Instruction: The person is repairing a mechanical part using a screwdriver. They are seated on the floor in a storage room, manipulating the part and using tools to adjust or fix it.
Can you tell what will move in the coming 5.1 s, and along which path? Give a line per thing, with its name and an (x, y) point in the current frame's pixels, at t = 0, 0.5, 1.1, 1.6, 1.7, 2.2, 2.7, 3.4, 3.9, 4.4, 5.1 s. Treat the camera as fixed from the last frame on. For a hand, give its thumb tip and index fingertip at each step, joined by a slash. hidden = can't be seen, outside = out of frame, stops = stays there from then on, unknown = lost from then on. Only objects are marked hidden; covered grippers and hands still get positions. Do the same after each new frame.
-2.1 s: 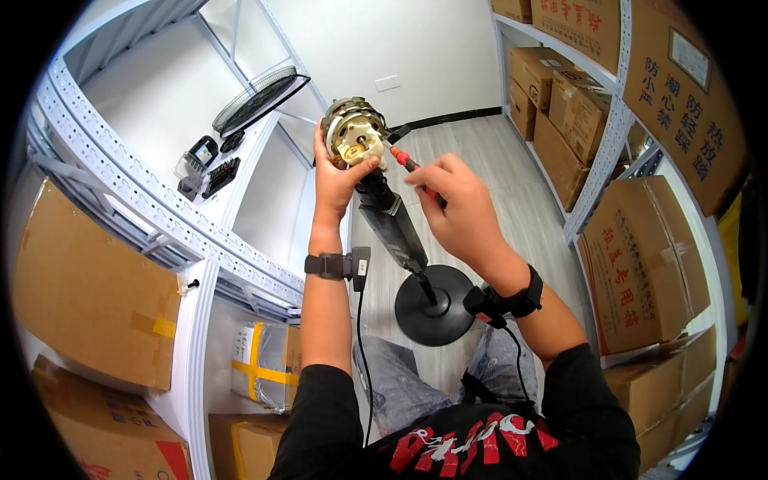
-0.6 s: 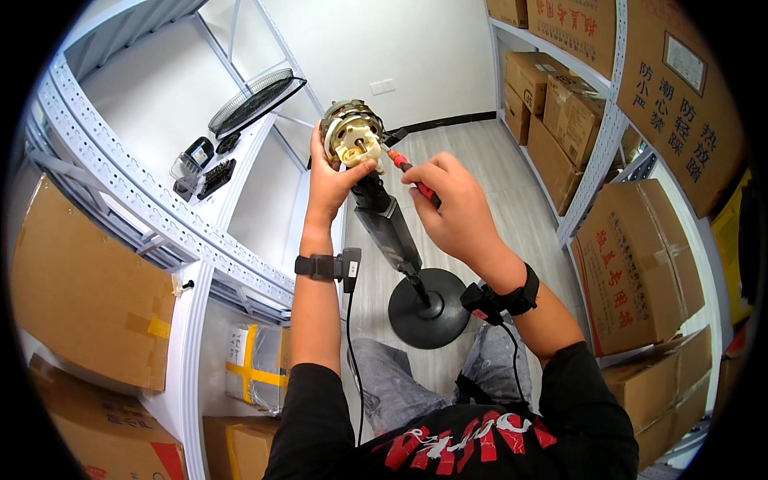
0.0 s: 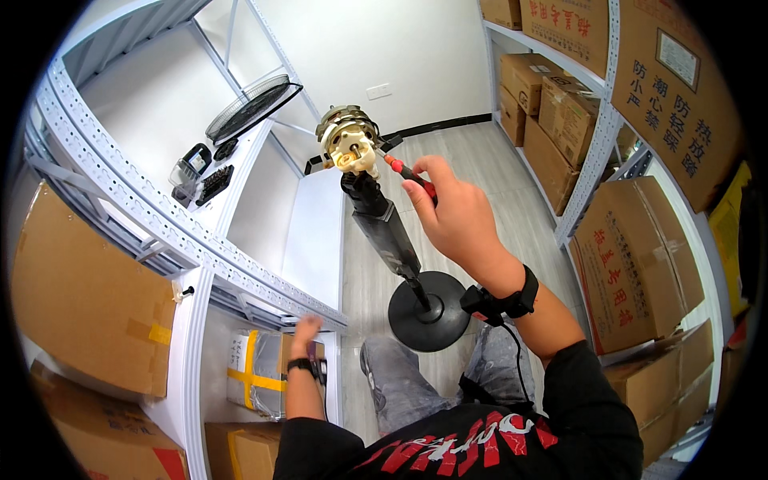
red and black screwdriver: (403, 170) (411, 173) (406, 173) (406, 170) (410, 172) (410, 166) (414, 164) (413, 164) (417, 169) stops
pedestal fan with exposed motor: (348, 139) (348, 139) (348, 139) (348, 139) (362, 140) stops
left hand: (320, 318)/(318, 320) (383, 370)/(385, 370) (374, 371)/(374, 373) (351, 175)/(317, 135) (365, 166)/(334, 121) (383, 162)/(339, 124) stops
right hand: (416, 193)/(418, 182) (416, 193)/(422, 181) (407, 190)/(413, 177) (416, 189)/(414, 178) (419, 192)/(418, 179) (422, 191)/(424, 176) (421, 180)/(428, 171) (421, 185)/(422, 166) (430, 189)/(439, 181) stops

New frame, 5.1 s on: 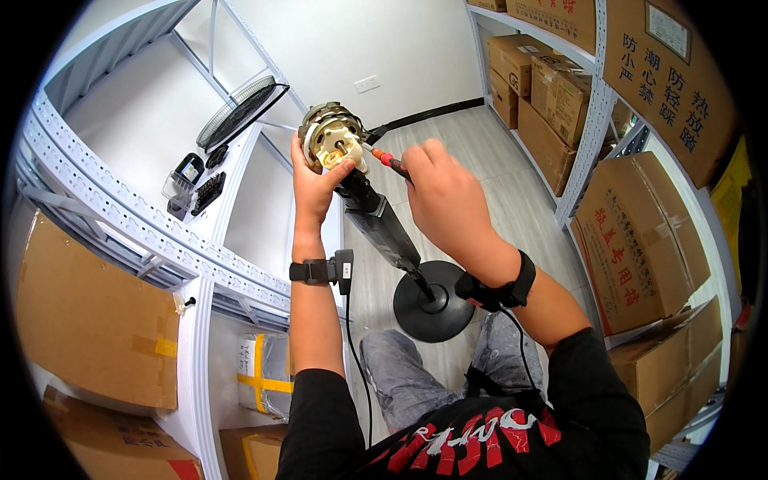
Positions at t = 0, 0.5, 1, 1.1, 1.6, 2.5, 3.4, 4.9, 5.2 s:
right hand: (401, 175)/(415, 174) (403, 183)/(396, 167) (403, 181)/(401, 169) (404, 180)/(401, 165) (407, 177)/(401, 167) (407, 177)/(396, 165) (423, 163)/(423, 150) (401, 181)/(404, 178) (398, 187)/(397, 172)

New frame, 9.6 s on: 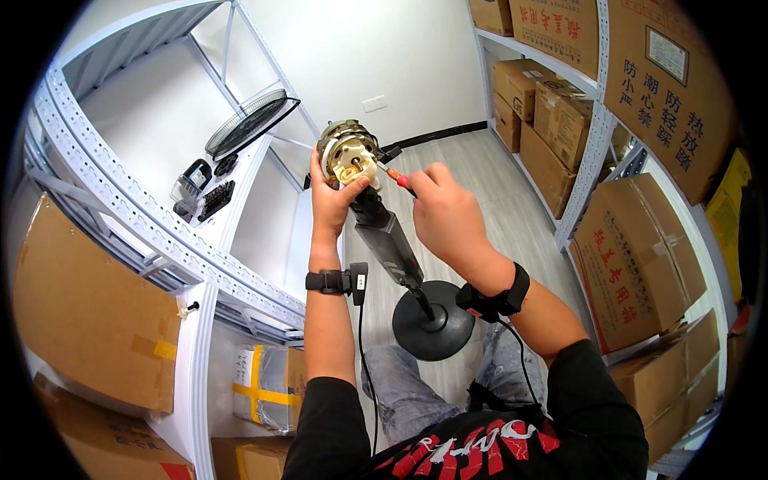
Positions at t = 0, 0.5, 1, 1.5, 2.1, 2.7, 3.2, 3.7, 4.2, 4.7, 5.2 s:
red and black screwdriver: (403, 181) (401, 178) (395, 186) (401, 197) stops
left hand: (368, 178)/(324, 143) (367, 177)/(324, 143) (385, 208)/(411, 209) (382, 181)/(401, 185) (380, 182)/(396, 181) (382, 182)/(403, 184) (386, 181)/(401, 179) (384, 182)/(408, 187) (389, 185)/(411, 188) (383, 183)/(406, 188) (385, 182)/(404, 186)
right hand: (420, 197)/(416, 190) (421, 193)/(416, 186) (401, 208)/(408, 190) (421, 229)/(423, 207) (416, 228)/(417, 195) (421, 233)/(424, 197) (423, 231)/(425, 207) (421, 222)/(427, 206) (419, 219)/(427, 204) (411, 217)/(414, 199) (411, 220)/(415, 197)

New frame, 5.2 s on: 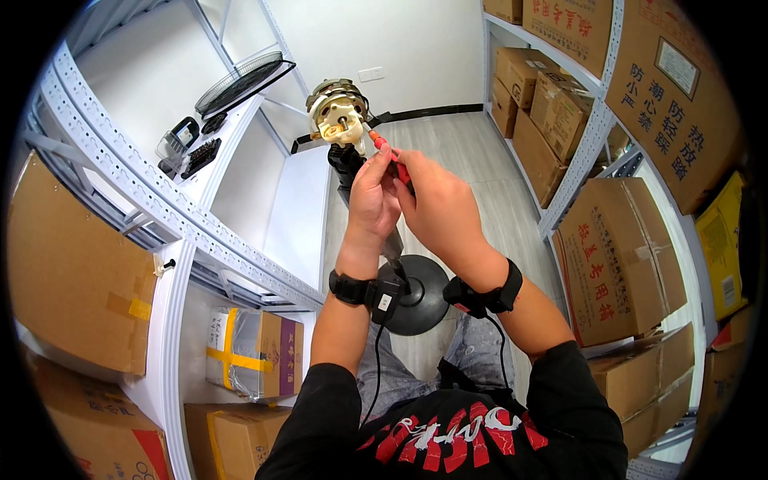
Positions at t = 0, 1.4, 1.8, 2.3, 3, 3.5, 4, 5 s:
red and black screwdriver: (390, 157) (380, 155) (376, 156) (377, 154) (394, 143) (417, 136) (414, 132) (407, 130)
left hand: (372, 143)/(391, 149) (363, 145)/(382, 147) (362, 146)/(381, 145) (364, 144)/(381, 145) (292, 120)/(290, 106) (331, 107)/(320, 94) (336, 106)/(320, 93) (354, 114)/(317, 95)
right hand: (395, 182)/(402, 159) (384, 182)/(393, 166) (381, 182)/(392, 166) (380, 176)/(389, 165) (410, 157)/(417, 150) (429, 152)/(436, 142) (419, 140)/(425, 134) (412, 136)/(425, 135)

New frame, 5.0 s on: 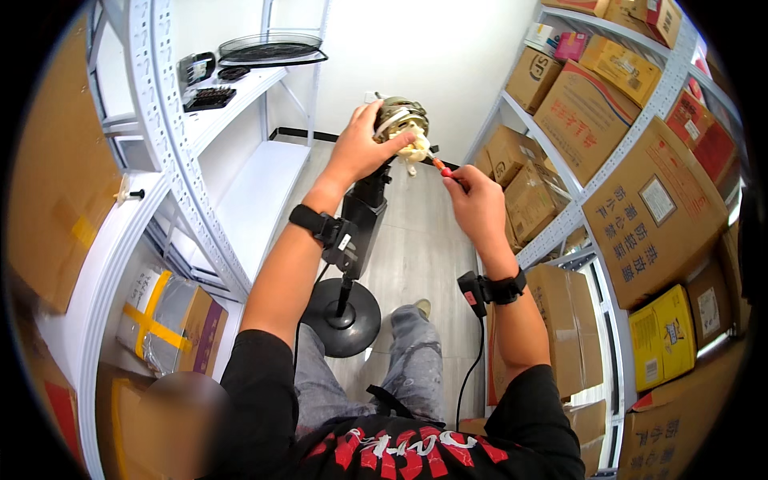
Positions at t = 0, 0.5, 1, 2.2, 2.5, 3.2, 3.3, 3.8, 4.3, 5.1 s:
red and black screwdriver: (446, 173) (452, 175) (451, 174) (343, 250) (363, 170) (500, 140) (514, 134) (496, 117) (497, 124) (490, 139)
left hand: (414, 139)/(381, 103) (422, 160)/(381, 103) (422, 158)/(381, 103) (227, 244)/(224, 248) (222, 213)/(212, 223) (221, 115)/(222, 112) (221, 121)/(223, 119) stops
right hand: (449, 180)/(459, 184) (454, 186)/(462, 178) (453, 179)/(458, 180) (351, 255)/(348, 254) (370, 184)/(366, 172) (500, 146)/(500, 143) (512, 140)/(514, 141) (494, 121)/(497, 122) (497, 129)/(498, 130) (489, 147)/(490, 144)

